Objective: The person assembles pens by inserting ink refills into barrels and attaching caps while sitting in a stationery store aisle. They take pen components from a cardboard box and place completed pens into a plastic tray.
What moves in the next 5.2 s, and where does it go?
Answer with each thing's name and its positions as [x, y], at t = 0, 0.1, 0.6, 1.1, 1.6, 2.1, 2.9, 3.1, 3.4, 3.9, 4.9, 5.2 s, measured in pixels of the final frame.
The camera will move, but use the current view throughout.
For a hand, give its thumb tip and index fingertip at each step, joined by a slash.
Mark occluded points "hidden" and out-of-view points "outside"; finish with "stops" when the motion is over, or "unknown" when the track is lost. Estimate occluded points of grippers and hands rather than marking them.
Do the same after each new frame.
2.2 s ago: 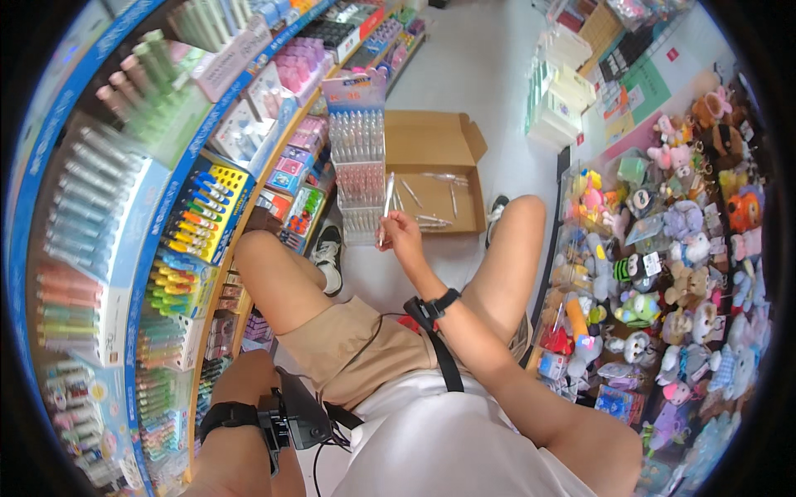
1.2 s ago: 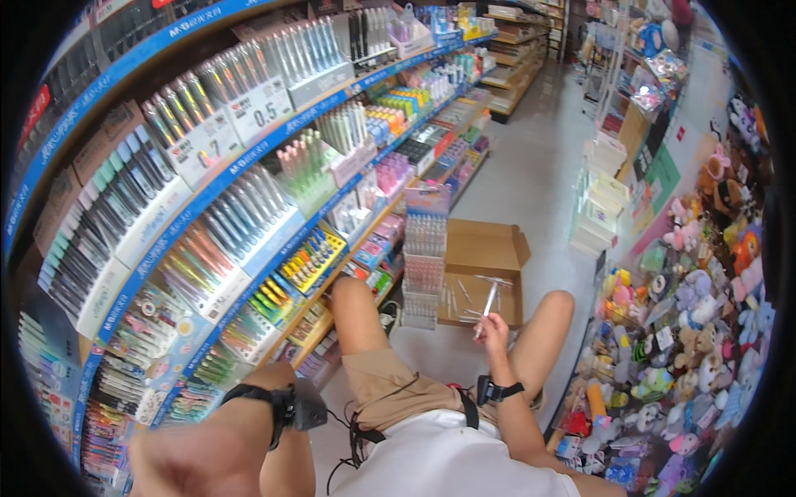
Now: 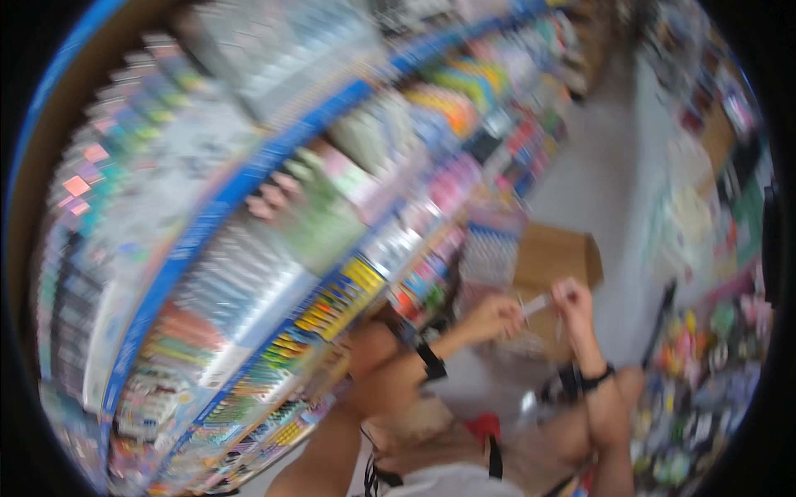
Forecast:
white gel pen with clear top: [536, 304] [535, 298] [528, 309] [530, 320] [531, 308] [522, 296] [502, 327] [498, 329] [490, 334] [487, 332] hidden hidden
left hand: [515, 321]/[521, 319] [514, 322]/[518, 322] [518, 336]/[521, 344] [519, 340]/[521, 347] [518, 332]/[522, 338] [503, 311]/[507, 310] [479, 267]/[487, 261] [480, 268]/[488, 254] [484, 266]/[488, 248] [491, 273]/[499, 257] [489, 286]/[498, 281] [506, 315]/[517, 308]
right hand: [553, 291]/[555, 292] [549, 280]/[544, 281] [550, 273]/[530, 295] [557, 278]/[546, 305] [557, 275]/[538, 294] [548, 273]/[533, 283] [504, 326]/[507, 324] [499, 328]/[503, 326] [490, 335]/[495, 332] [483, 332]/[488, 333] [549, 324]/[553, 317] [555, 305]/[560, 297]

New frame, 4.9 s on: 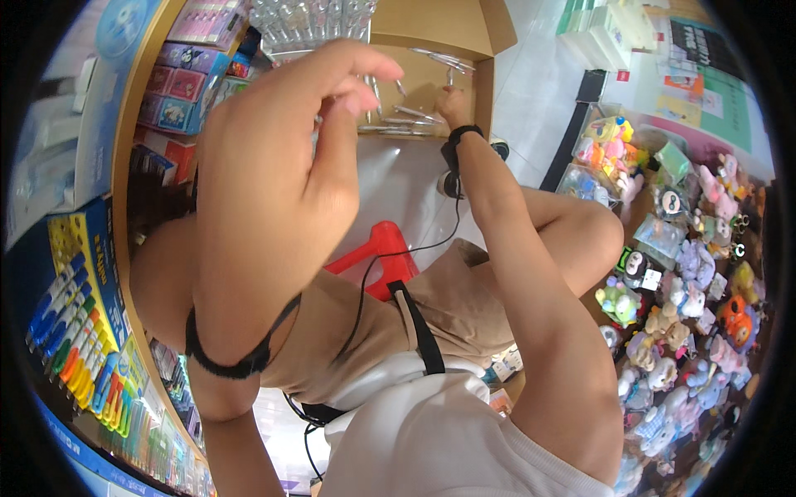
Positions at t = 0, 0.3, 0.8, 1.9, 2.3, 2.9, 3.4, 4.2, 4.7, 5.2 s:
white gel pen with clear top: [449, 81] [445, 95] [424, 78] [433, 303] [543, 284] [539, 324] [544, 331] [535, 359] [533, 360] [490, 275]
left hand: [336, 99]/[362, 76] [401, 165]/[423, 136] [371, 232]/[391, 181] [387, 197]/[390, 180] [403, 189]/[398, 193] [419, 220]/[435, 153] [421, 216]/[441, 92] [432, 221]/[440, 106] [431, 232]/[444, 116] [394, 190]/[424, 85]
right hand: [432, 97]/[436, 88] [438, 73]/[443, 62] [426, 93]/[435, 84] [424, 198]/[422, 178] [516, 142]/[510, 125] [472, 142]/[453, 128] [463, 142]/[441, 123] [456, 149]/[441, 141] [462, 141]/[449, 139] [461, 134]/[449, 124]

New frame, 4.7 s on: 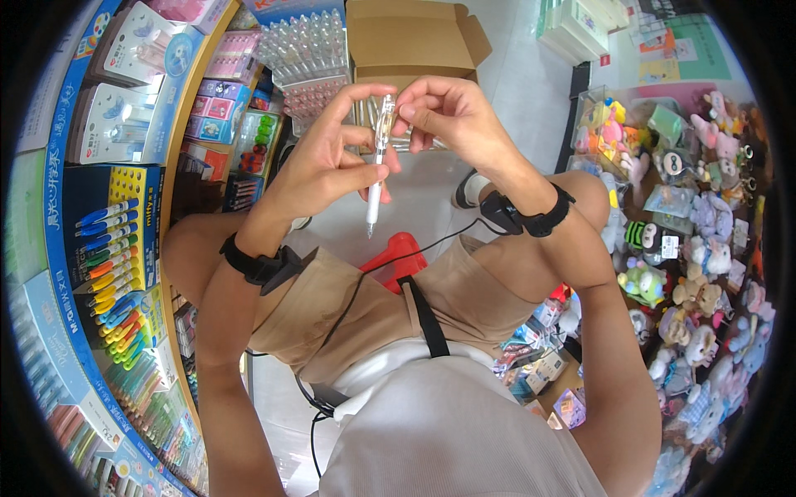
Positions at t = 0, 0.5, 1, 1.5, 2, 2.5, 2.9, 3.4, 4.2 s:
white gel pen with clear top: [378, 162] [384, 130] [373, 148] [362, 140] [355, 142] [353, 142] [356, 147] hidden hidden
left hand: [384, 174]/[386, 94] [365, 158]/[373, 78] [250, 65]/[259, 34] [261, 64]/[272, 36] [272, 68]/[282, 37] [278, 69]/[289, 42] [285, 71]/[299, 42] [298, 80]/[311, 55] [324, 104]/[334, 83]
right hand: [403, 109]/[396, 111] [408, 107]/[400, 104] [385, 135]/[386, 136] [360, 141]/[363, 138] [355, 146]/[357, 143] [353, 147]/[358, 144] [355, 149]/[360, 146] [394, 156]/[397, 148] [421, 151]/[422, 145]

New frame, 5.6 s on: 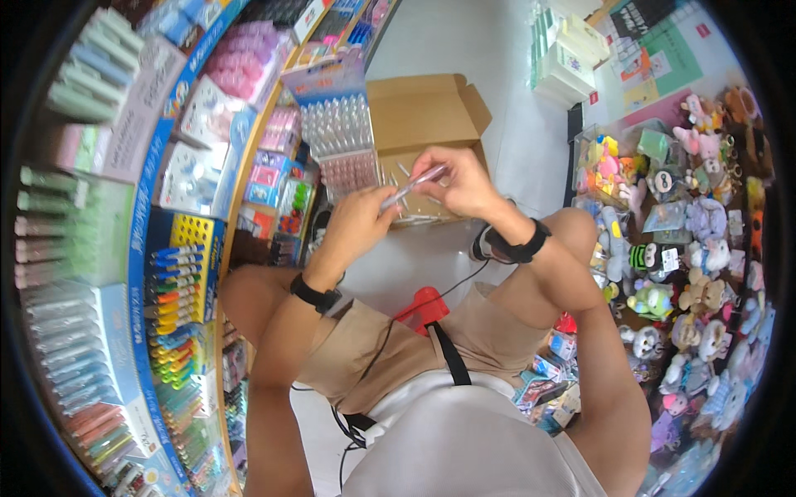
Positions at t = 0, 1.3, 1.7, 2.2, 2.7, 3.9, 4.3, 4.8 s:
gel pen with pink top: [412, 186] [420, 194] [414, 195] [426, 185] [426, 189] [464, 176] [442, 173] [431, 164]
left hand: [398, 209]/[394, 197] [423, 208]/[423, 207] [414, 205]/[424, 197] [427, 207]/[433, 192] [429, 212]/[436, 193] [432, 219]/[438, 215] [434, 219]/[438, 201] [419, 204]/[419, 197]
right hand: [420, 186]/[420, 174] [421, 180]/[414, 152] [415, 176]/[407, 152] [424, 163]/[422, 145] [431, 153]/[415, 150] [474, 124]/[464, 135] [454, 126]/[435, 139] [441, 136]/[436, 125]

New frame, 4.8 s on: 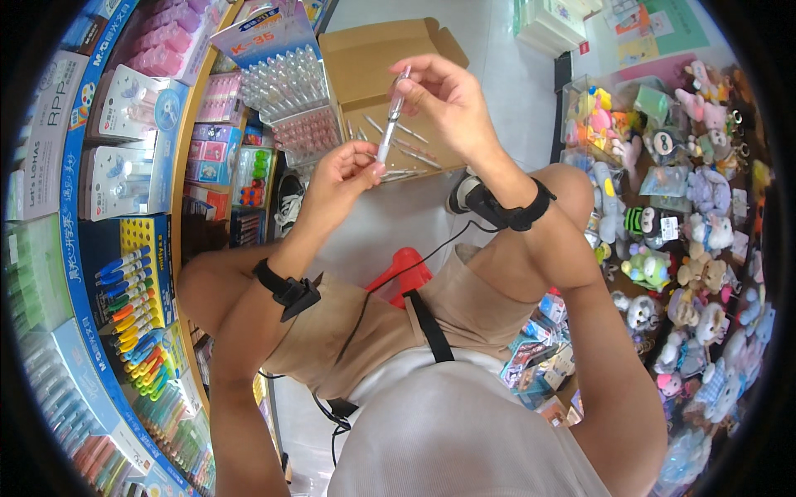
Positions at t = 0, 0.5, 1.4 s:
gel pen with pink top: [392, 118] [367, 102] [323, 162]
left hand: [381, 166]/[382, 157] [333, 138]/[333, 121] [293, 146]/[294, 145]
right hand: [401, 84]/[395, 71] [410, 73]/[402, 66] [332, 172]/[328, 167]

